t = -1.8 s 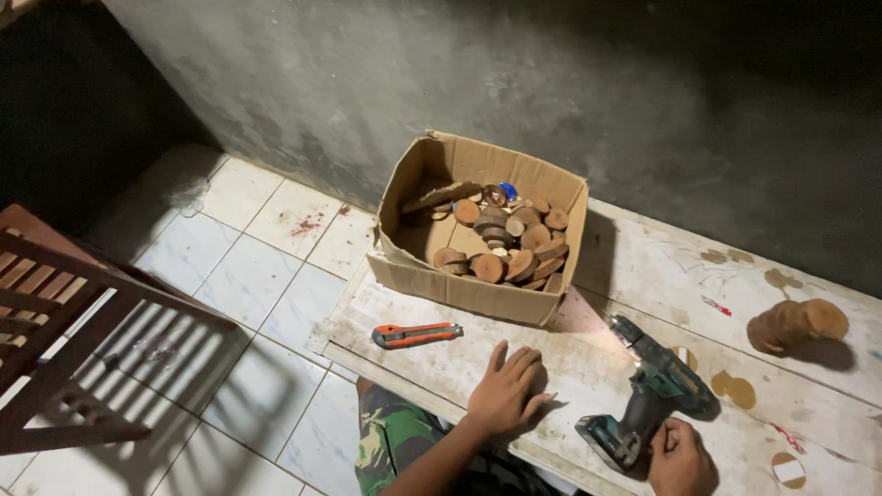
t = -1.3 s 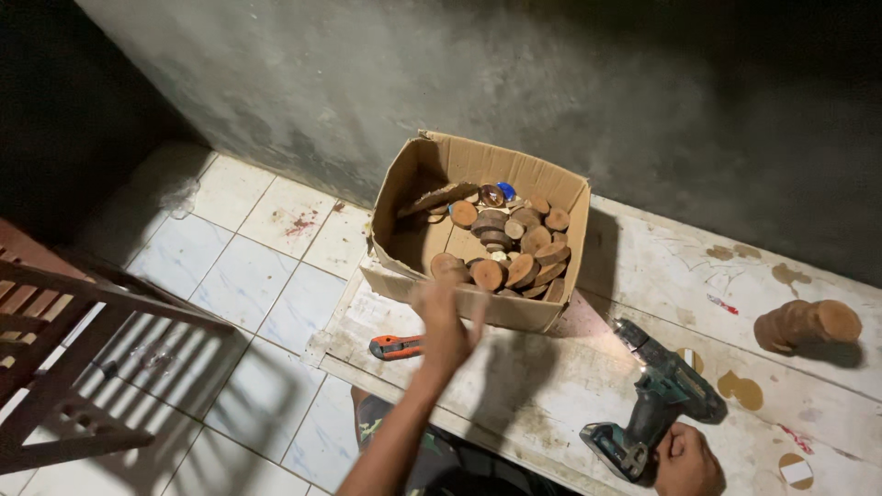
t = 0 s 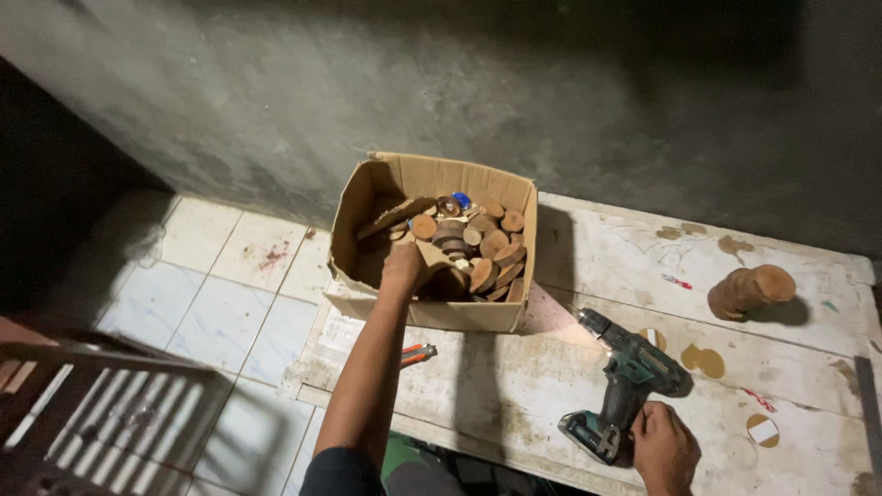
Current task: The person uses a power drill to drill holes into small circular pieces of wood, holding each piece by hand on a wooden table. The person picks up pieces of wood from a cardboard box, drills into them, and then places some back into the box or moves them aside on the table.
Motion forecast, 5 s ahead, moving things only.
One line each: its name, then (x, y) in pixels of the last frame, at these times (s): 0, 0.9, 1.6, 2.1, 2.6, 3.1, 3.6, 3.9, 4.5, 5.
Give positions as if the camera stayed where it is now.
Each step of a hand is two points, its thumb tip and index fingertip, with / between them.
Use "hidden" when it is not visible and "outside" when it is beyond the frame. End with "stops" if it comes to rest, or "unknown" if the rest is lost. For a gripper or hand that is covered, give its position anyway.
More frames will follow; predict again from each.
green and black cordless drill: (628, 375) (628, 375) (637, 377) (691, 394) (649, 416) (648, 415) (645, 411) stops
small round wooden disc: hidden (532, 360) (548, 400) (538, 365) (538, 361) (541, 363) (543, 361) (541, 365) (534, 358) (533, 357)
left hand: (434, 263)/(415, 258) (520, 341)/(541, 352) (561, 409)/(559, 378) (546, 368)/(550, 342) (540, 355)/(546, 341) (556, 375)/(550, 350) (554, 366)/(556, 353) (562, 389)/(555, 357) (545, 370)/(544, 351) (542, 371)/(541, 354)
right hand: (642, 416)/(645, 416) (650, 393)/(630, 401) (611, 366)/(609, 373) (677, 385)/(651, 377) (624, 423)/(604, 419) (624, 430)/(602, 414) (622, 426)/(605, 424) (621, 424)/(601, 414) (619, 424)/(595, 408) (618, 424)/(597, 418)

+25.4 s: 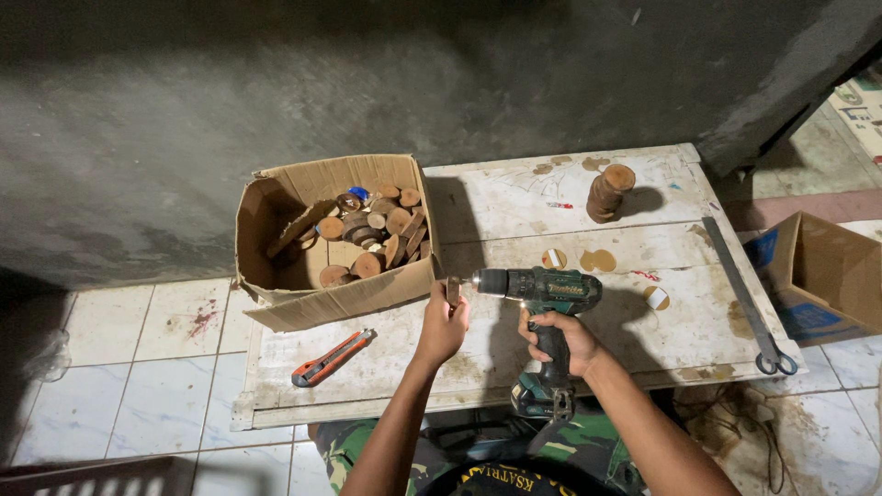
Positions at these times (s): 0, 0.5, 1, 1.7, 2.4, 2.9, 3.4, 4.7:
green and black cordless drill: (550, 303) (556, 296) (531, 293) (524, 285) stops
small round wooden disc: (452, 292) (447, 293) (448, 293) (455, 274) (473, 251) (508, 279) (631, 177) (617, 175)
left hand: (462, 299)/(459, 296) (458, 303)/(455, 297) (465, 300)/(459, 290) (483, 277)/(478, 271) (475, 233)/(484, 246) (514, 267)/(515, 287) (458, 337)/(446, 320) (456, 330)/(449, 323)
right hand: (531, 314)/(524, 326) (545, 306)/(531, 311) (514, 299)/(514, 306) (510, 291)/(505, 304) (523, 271)/(520, 254) (503, 300)/(497, 262) (620, 185)/(638, 165) (524, 309)/(550, 327)

